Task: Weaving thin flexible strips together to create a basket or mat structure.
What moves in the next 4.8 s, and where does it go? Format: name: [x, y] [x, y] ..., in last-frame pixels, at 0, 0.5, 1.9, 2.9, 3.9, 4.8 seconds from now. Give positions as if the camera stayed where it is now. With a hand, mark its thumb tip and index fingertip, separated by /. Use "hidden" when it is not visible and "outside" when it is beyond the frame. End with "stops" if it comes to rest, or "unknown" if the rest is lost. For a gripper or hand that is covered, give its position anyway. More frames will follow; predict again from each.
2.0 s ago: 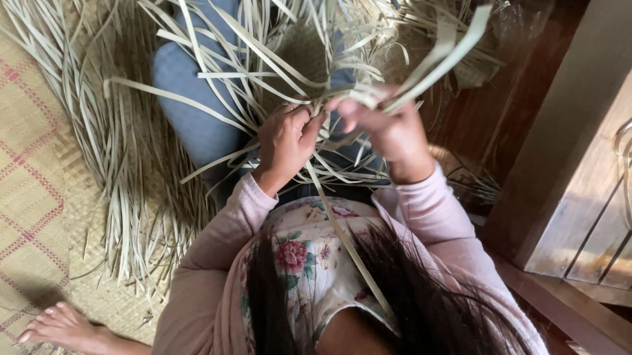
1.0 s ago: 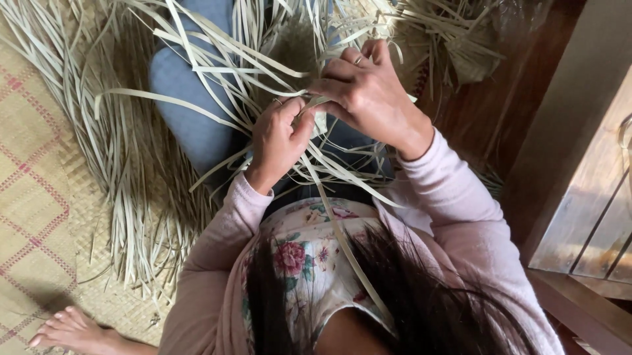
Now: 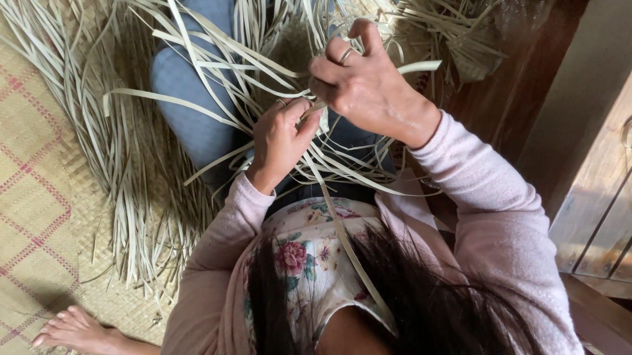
partly woven palm-strip basket: [304, 87] [303, 82] [296, 94] [246, 80] [272, 83] [287, 90]
left hand: [315, 114]/[312, 111] [307, 95]/[296, 126] [245, 127]/[246, 125] [218, 116]/[210, 125] [247, 118]/[253, 116] [273, 106]/[265, 108]

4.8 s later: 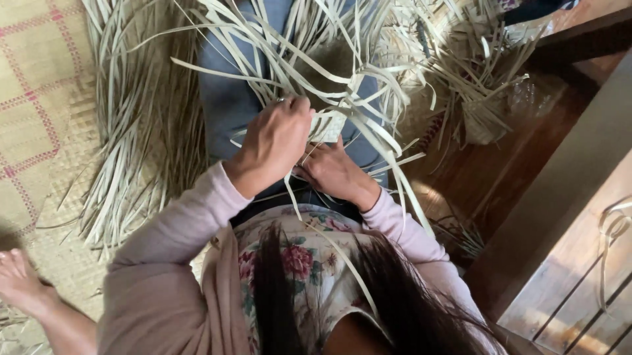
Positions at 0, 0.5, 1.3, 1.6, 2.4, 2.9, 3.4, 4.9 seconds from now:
partly woven palm-strip basket: [326, 104] [330, 103] [342, 113] [342, 114] [347, 109] [347, 108] [344, 109] [334, 105]
left hand: [311, 114]/[302, 114] [308, 119]/[300, 130] [331, 145]/[329, 150] [325, 148]/[326, 151] [328, 134]/[332, 134] [335, 137]/[331, 138] [340, 135]/[336, 140] [324, 112]/[318, 72]
right hand: [296, 171]/[306, 164] [315, 155]/[310, 154] [345, 142]/[340, 135] [344, 156]/[337, 148] [340, 133]/[347, 126] [342, 151]/[345, 155] [349, 129]/[350, 122] [334, 140]/[336, 119]

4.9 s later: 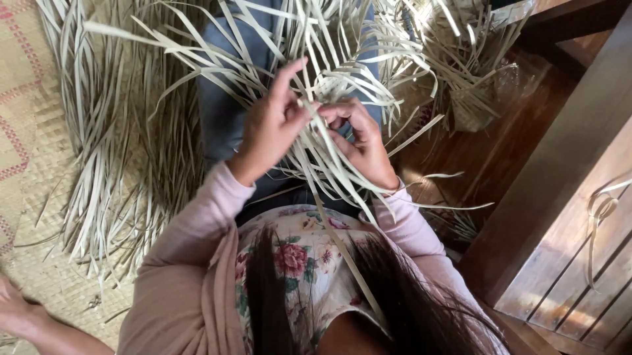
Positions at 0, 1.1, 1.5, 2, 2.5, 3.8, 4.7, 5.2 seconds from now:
left hand: [311, 104]/[303, 62] [253, 126]/[259, 113] [288, 132]/[290, 110] [285, 128]/[280, 120] [300, 127]/[297, 133] [312, 133]/[311, 136] [310, 124]/[315, 124] [312, 122]/[311, 133]
right hand: [322, 133]/[324, 111] [310, 142]/[316, 116] [301, 147]/[310, 119] [300, 146]/[310, 120] [306, 146]/[312, 120] [315, 136]/[313, 128] [322, 138]/[326, 144] [324, 129]/[326, 123]

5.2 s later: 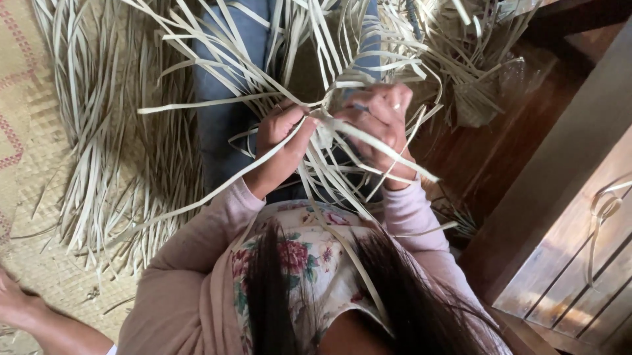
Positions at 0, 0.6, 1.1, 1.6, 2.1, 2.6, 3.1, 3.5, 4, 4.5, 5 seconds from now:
partly woven palm-strip basket: [326, 101] [328, 99] [326, 100] [326, 96] [316, 77] [318, 90] [325, 97] [323, 98] [328, 97] [328, 91] [327, 89]
left hand: [316, 116]/[314, 127] [325, 120]/[316, 112] [304, 112]/[306, 110] [293, 123]/[300, 117] [299, 96]/[299, 93] [301, 111]/[296, 116] [310, 115]/[315, 116] [312, 116]/[319, 122] [316, 119]/[320, 122] [321, 117]/[317, 121] [314, 112]/[319, 109]
right hand: [328, 123]/[330, 117] [326, 182]/[316, 186] [343, 149]/[336, 145] [324, 123]/[318, 113] [315, 115]/[311, 105] [317, 115]/[315, 111] [319, 123]/[319, 119] [328, 122]/[323, 115] [329, 134]/[326, 125] [330, 108]/[326, 105] [324, 117]/[323, 106]

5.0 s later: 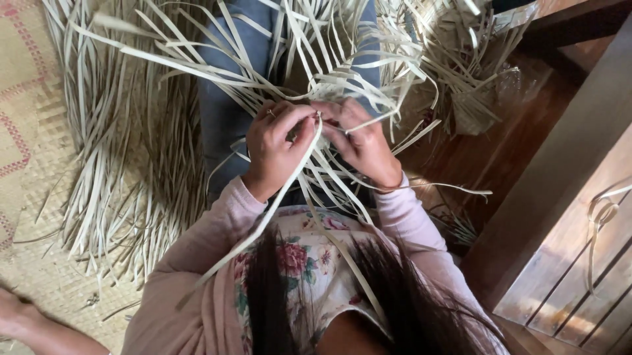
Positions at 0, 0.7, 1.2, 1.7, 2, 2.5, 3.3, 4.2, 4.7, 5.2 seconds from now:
partly woven palm-strip basket: [323, 96] [317, 100] [318, 101] [322, 102] [328, 105] [327, 106] [327, 104] [321, 100] [317, 105] [309, 100]
left hand: [311, 117]/[315, 114] [297, 123]/[306, 120] [298, 125]/[309, 120] [312, 121]/[313, 122] [328, 132]/[319, 132] [318, 125]/[319, 133] [321, 128]/[325, 129] [318, 119]/[311, 97] [123, 70]/[163, 92] [277, 147]/[265, 96]
right hand: [321, 122]/[319, 112] [318, 125]/[316, 112] [319, 132]/[316, 131] [328, 135]/[329, 135] [335, 127]/[338, 135] [372, 114]/[357, 101] [326, 122]/[332, 121] [329, 118]/[328, 110] [324, 136]/[332, 109] [308, 149]/[322, 109]

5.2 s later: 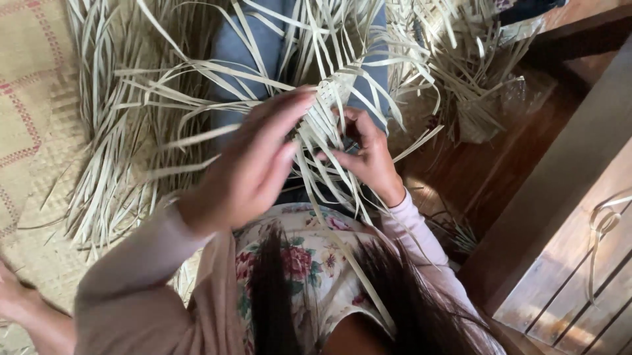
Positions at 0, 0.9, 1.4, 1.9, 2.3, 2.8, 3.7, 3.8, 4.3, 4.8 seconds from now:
partly woven palm-strip basket: [324, 104] [342, 106] [338, 109] [336, 112] [338, 109] [336, 110] [318, 83] [314, 81] [377, 82] [361, 83]
left hand: [294, 146]/[288, 95] [336, 122]/[337, 123] [330, 114]/[332, 126] [326, 119]/[337, 110] [332, 139]/[341, 118] [344, 130]/[339, 118] [275, 101]/[270, 112] [259, 98]/[257, 107] [325, 44]/[324, 46] [265, 104]/[265, 120]
right hand: [321, 151]/[337, 112] [359, 135]/[375, 116] [329, 160]/[346, 161] [338, 147]/[342, 161] [336, 145]/[338, 160] [327, 147]/[333, 161] [356, 79]/[359, 51] [342, 121]/[350, 80] [354, 146]/[370, 144] [361, 134]/[365, 135]

